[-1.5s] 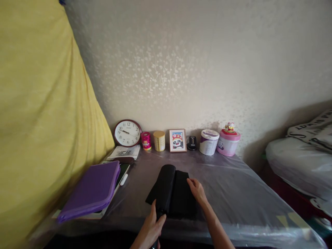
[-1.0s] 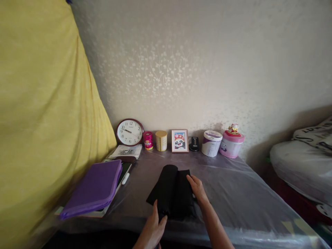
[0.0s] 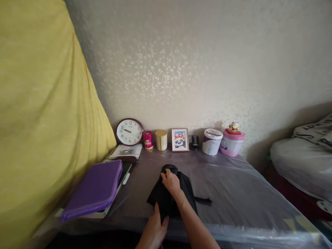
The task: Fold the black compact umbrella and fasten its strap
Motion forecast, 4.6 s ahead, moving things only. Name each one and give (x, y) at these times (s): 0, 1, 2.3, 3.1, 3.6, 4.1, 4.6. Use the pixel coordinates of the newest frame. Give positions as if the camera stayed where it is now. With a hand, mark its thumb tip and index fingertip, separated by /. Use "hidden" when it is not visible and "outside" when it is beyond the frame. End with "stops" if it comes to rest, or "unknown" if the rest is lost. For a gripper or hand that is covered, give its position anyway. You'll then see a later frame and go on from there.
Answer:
left hand: (165, 215)/(157, 201) (164, 219)/(160, 197) (160, 221)/(155, 198) unknown
right hand: (163, 174)/(165, 171) (162, 186)/(159, 184) (173, 167)/(171, 164) unknown

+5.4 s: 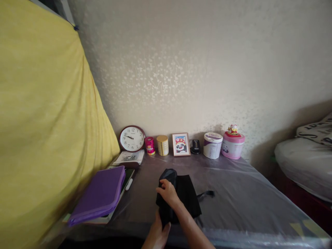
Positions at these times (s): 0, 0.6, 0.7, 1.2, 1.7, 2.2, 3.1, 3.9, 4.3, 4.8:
right hand: (158, 189)/(159, 182) (160, 192)/(159, 186) (160, 193)/(159, 187) (155, 202)/(151, 201) (163, 190)/(160, 190) (165, 174)/(162, 176) (193, 194)/(193, 192) (168, 190)/(169, 182) (160, 194)/(159, 185) (158, 197)/(157, 190)

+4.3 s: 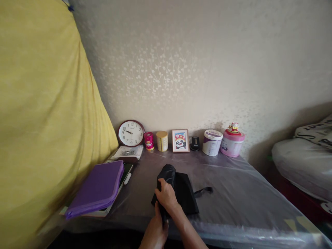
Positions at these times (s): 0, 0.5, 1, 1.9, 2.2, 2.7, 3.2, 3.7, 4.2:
left hand: (165, 220)/(156, 202) (165, 221)/(157, 202) (164, 219)/(163, 207) (163, 220)/(155, 200) stops
right hand: (159, 189)/(158, 180) (157, 192)/(156, 185) (153, 195)/(150, 193) (163, 169)/(160, 171) (157, 181)/(155, 183) (191, 181)/(190, 179) (187, 196)/(189, 192) (172, 188)/(173, 181) (159, 193)/(158, 183)

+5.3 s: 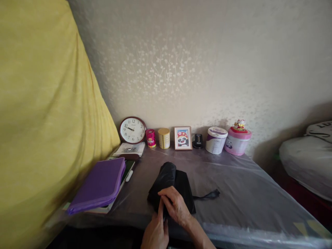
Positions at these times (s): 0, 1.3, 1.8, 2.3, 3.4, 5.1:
left hand: (163, 219)/(161, 201) (163, 219)/(157, 199) (164, 218)/(157, 198) (163, 218)/(156, 198) (165, 219)/(159, 197) (167, 215)/(166, 215)
right hand: (164, 196)/(158, 195) (166, 176)/(162, 174) unknown

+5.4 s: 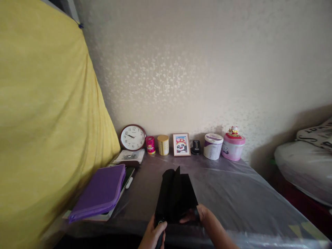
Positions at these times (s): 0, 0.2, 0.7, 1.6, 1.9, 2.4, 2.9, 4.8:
left hand: (167, 219)/(165, 218) (168, 219)/(164, 213) (172, 215)/(161, 207) (170, 223)/(157, 207) (171, 221)/(158, 206) (171, 223)/(157, 205) (169, 227)/(159, 206) (170, 222)/(158, 204)

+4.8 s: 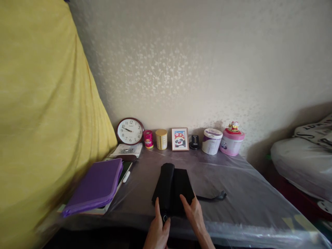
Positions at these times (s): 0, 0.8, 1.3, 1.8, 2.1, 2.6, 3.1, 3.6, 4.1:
right hand: (183, 194)/(185, 189) (164, 193)/(161, 185) (160, 200)/(156, 198) (161, 204)/(155, 192) (163, 197)/(157, 194) (161, 176)/(158, 178) (187, 173)/(185, 171) (189, 181)/(187, 179) (182, 189)/(184, 183)

